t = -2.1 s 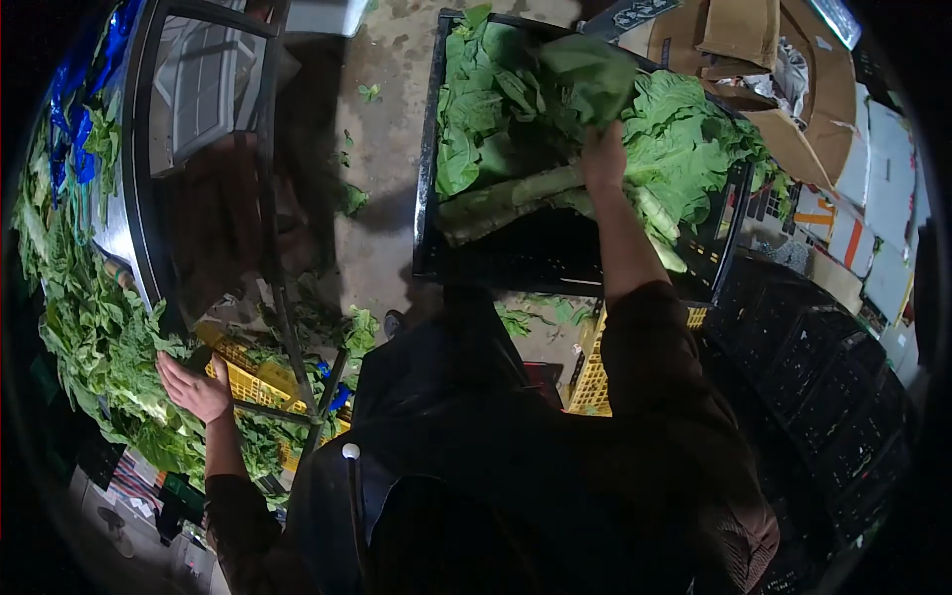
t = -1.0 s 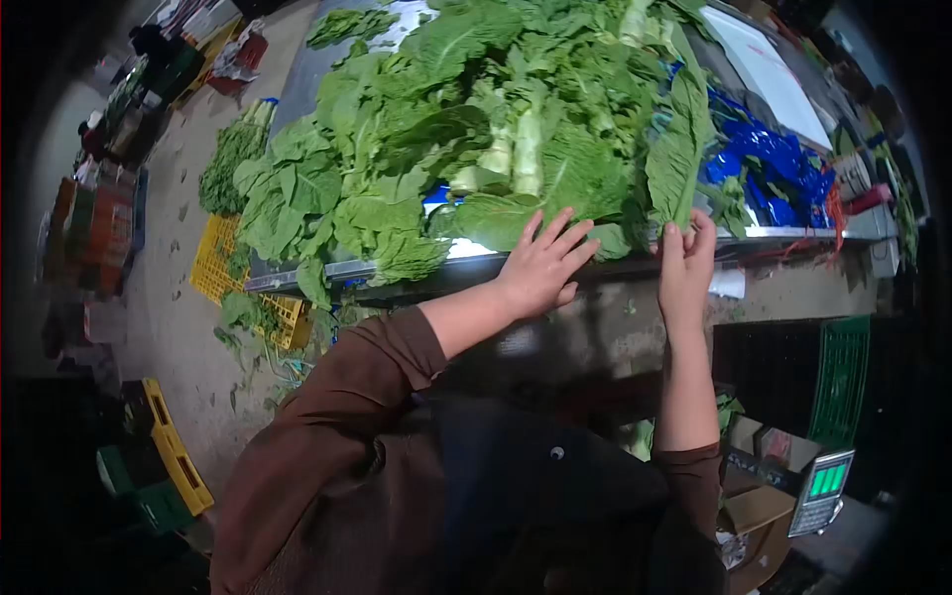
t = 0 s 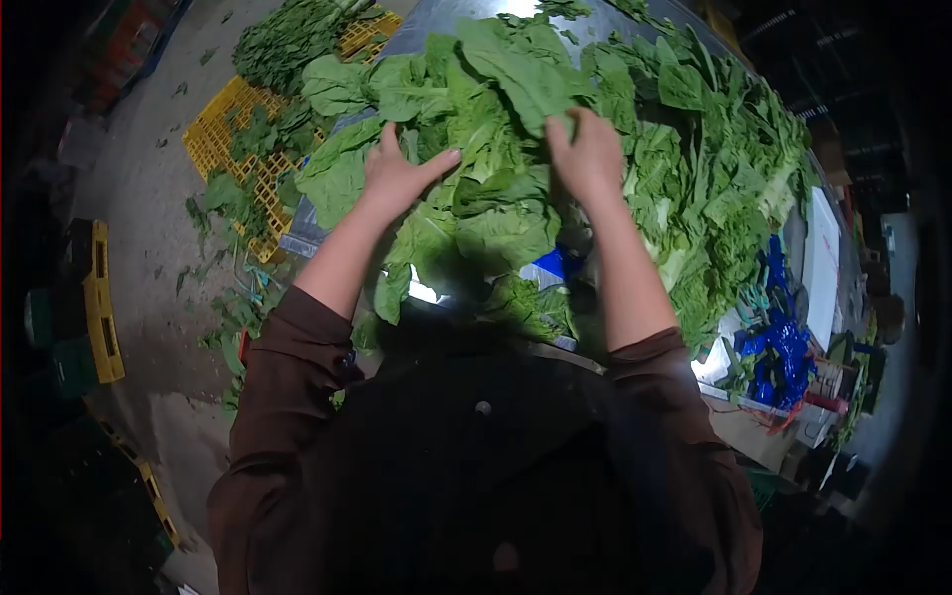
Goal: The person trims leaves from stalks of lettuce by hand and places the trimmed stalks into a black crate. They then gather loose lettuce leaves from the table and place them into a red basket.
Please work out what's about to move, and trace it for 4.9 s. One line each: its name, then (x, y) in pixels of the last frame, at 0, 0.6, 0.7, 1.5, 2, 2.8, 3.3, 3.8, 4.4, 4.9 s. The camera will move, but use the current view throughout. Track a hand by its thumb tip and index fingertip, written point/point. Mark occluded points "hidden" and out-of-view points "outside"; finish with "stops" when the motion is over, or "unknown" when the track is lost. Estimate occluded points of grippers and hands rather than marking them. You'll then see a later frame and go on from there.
bunch of loose lettuce leaves: (439, 171) (473, 97) (454, 46) (339, 185) (239, 386) (277, 401) stops
left hand: (457, 157)/(392, 122) (540, 105)/(514, 84) (523, 83)/(502, 67) (201, 162)/(200, 141) (167, 438)/(162, 430) (289, 466)/(292, 468) (332, 477)/(339, 477) (324, 530)/(326, 527) (339, 529)/(342, 530) (325, 517)/(327, 512)
right hand: (545, 126)/(582, 109) (545, 65)/(497, 92) (546, 41)/(501, 75) (318, 128)/(315, 164) (163, 380)/(184, 377) (243, 425)/(236, 415) (287, 252)/(283, 239) stops

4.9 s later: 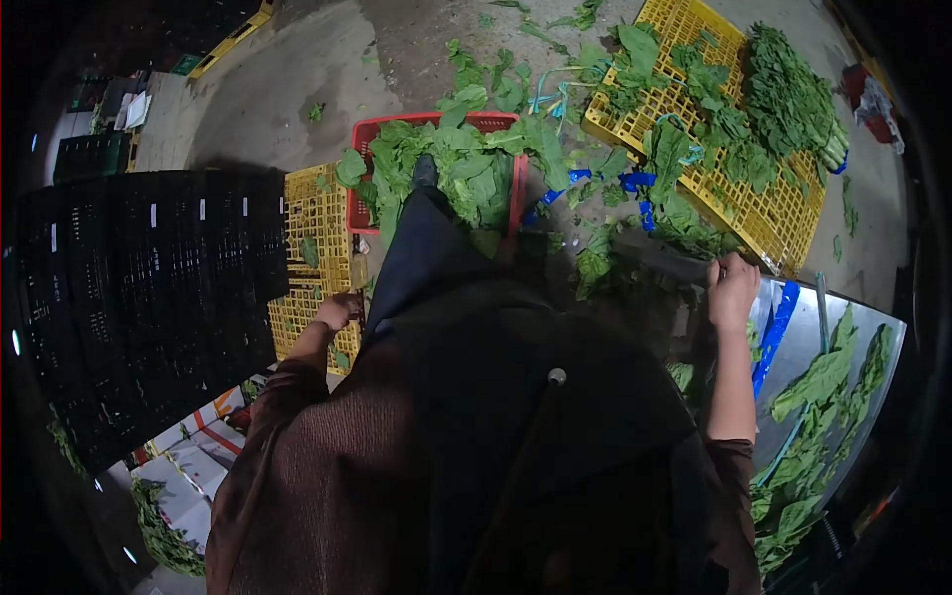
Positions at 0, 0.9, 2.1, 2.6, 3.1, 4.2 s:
thick leafy lettuce stalk: hidden hidden hidden (691, 544) (691, 544) (725, 541)
left hand: (358, 307)/(361, 303) (390, 271)/(389, 268) (369, 317)/(369, 310) (431, 250)/(437, 249) (613, 348)/(620, 338) (714, 558)/(705, 550)
right hand: (716, 263)/(724, 269) (716, 266)/(723, 269) (715, 267)/(725, 263) (672, 409)/(699, 401) (661, 559)/(664, 563) (686, 551)/(705, 565)

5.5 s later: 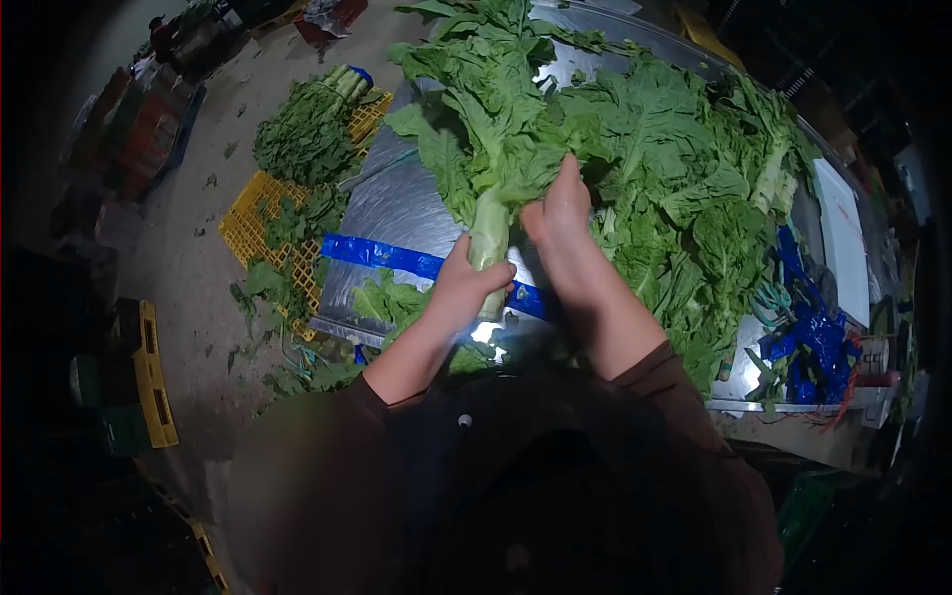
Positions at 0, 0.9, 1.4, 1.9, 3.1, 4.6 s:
thick leafy lettuce stalk: (492, 193) (506, 169) (520, 180) (522, 184) (529, 130) (455, 111)
left hand: (512, 269)/(500, 242) (497, 280)/(485, 240) (507, 296)/(487, 251) (509, 296)/(488, 248) (476, 283)/(505, 242) (457, 243)/(444, 222)
right hand: (569, 153)/(542, 140) (571, 186)/(598, 161) (507, 138)/(531, 113) (486, 141)/(515, 119) (570, 111)/(496, 122) (510, 191)/(508, 212)

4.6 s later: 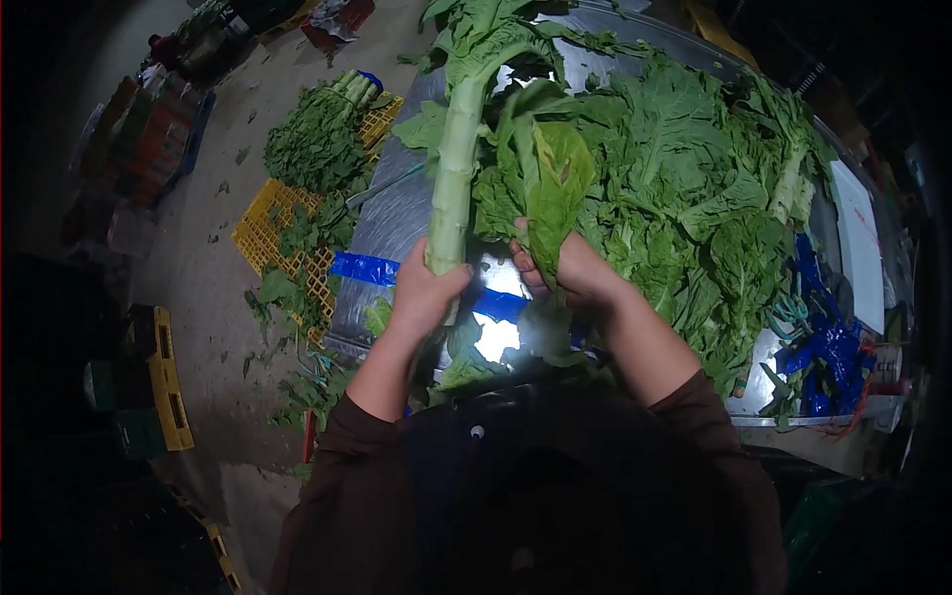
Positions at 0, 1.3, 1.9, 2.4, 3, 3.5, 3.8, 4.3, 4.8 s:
thick leafy lettuce stalk: (463, 126) (423, 131) (518, 138) (682, 411) (638, 554) (638, 548) (652, 541) (659, 556) (678, 524)
handful of yellowish-green lettuce leaves: (547, 181) (563, 310) (563, 310) hidden hidden hidden hidden hidden hidden
curled green lettuce leaf: hidden hidden hidden hidden outside (708, 583) outside outside outside
left hand: (468, 270)/(454, 246) (363, 356)/(424, 341) (416, 389)/(443, 358) (481, 349)/(514, 323) (518, 457)/(556, 459) (519, 487)/(559, 488) (535, 470)/(576, 469) (570, 464)/(610, 465) (597, 486)/(630, 473)
right hand: (522, 216)/(520, 237) (536, 191)/(546, 169) (553, 176)/(506, 162) (670, 442)/(678, 389) outside (700, 584)/(702, 579) outside outside outside

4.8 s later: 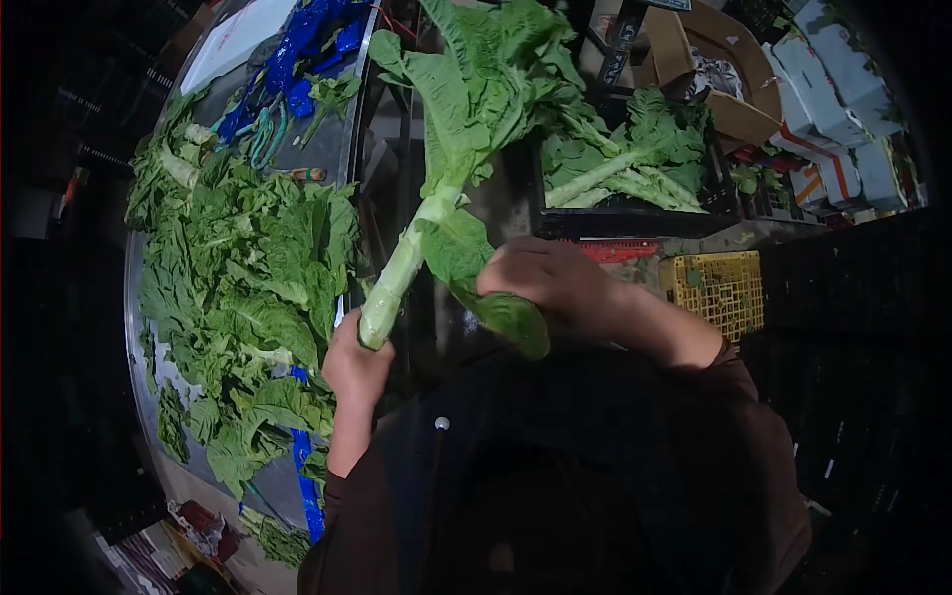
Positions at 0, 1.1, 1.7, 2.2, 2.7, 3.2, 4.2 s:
thick leafy lettuce stalk: (445, 190) (650, 156) (644, 152) (644, 179) (642, 180) (635, 172) hidden
left hand: (381, 343)/(357, 313) (559, 238)/(558, 207) (587, 190)/(584, 176) (583, 199)/(571, 187) (573, 215)/(569, 198) (530, 282)/(514, 273) (469, 473)/(458, 475)
right hand: (515, 282)/(491, 257) (638, 183)/(626, 175) (649, 166)/(647, 149) (640, 181)/(637, 179) (647, 165)/(651, 145) (644, 177)/(643, 168) (305, 344)/(295, 341)

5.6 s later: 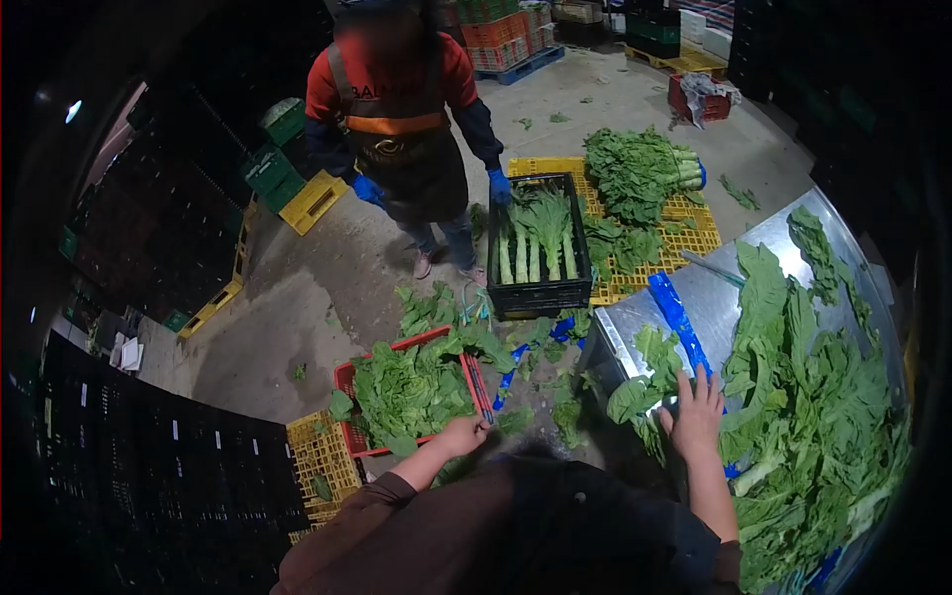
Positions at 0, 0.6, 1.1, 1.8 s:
left hand: (483, 435)/(485, 428) (494, 437)/(492, 427) (594, 389)/(604, 370) (660, 399)/(671, 391)
right hand: (665, 414)/(685, 372) (713, 379)/(719, 362) (736, 468)/(765, 452) (773, 448)/(781, 467)

